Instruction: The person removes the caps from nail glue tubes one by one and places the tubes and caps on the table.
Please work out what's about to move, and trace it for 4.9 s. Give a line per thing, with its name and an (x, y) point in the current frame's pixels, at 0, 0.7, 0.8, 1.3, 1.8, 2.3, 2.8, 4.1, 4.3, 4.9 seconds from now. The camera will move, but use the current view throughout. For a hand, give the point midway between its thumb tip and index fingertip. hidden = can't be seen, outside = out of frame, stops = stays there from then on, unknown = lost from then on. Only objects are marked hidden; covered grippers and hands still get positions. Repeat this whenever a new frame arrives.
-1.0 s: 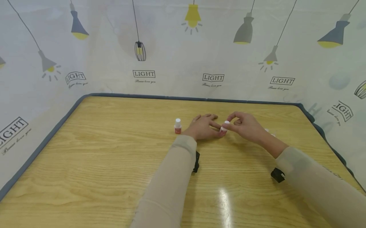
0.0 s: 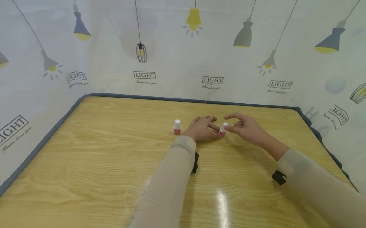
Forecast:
white nail glue brush cap: (225, 125) (225, 125) (225, 126) (225, 126) (225, 125) (225, 125) (226, 125) (236, 115) (237, 115) (232, 125)
right hand: (222, 123) (222, 124) (222, 124) (222, 125) (222, 125) (222, 125) (222, 124) (235, 113) (237, 116) (229, 126)

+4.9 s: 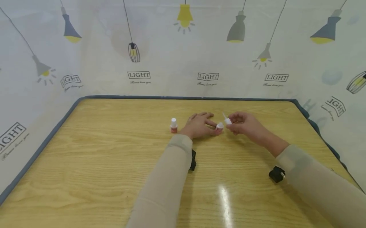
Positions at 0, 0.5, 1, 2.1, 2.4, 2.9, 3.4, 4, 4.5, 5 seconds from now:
white nail glue brush cap: (228, 122) (228, 125) (226, 128) stops
left hand: (218, 128) (218, 129) (217, 128) (193, 109) (177, 106) (175, 126) (176, 129) (177, 128) stops
right hand: (225, 122) (225, 126) (223, 130) (206, 102) (186, 107) (175, 115) (174, 120) stops

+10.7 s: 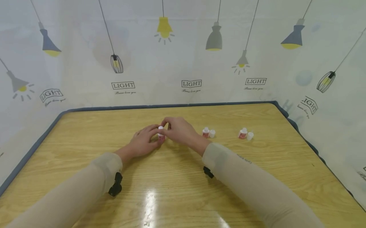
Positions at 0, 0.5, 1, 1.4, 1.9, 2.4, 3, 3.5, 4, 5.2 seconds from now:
white nail glue brush cap: (161, 129) (161, 129) (161, 129) (161, 129) (161, 129) (161, 128) (162, 125) (165, 119) (166, 120) (171, 132)
right hand: (161, 129) (161, 128) (160, 129) (161, 131) (162, 133) (162, 130) (162, 126) (164, 122) (165, 122) (169, 133)

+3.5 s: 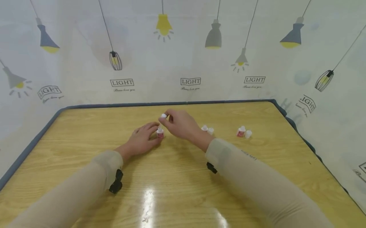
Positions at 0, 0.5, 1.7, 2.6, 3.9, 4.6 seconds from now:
white nail glue brush cap: (164, 117) (165, 118) (169, 130) (167, 132) stops
right hand: (163, 119) (164, 120) (168, 131) (167, 135) stops

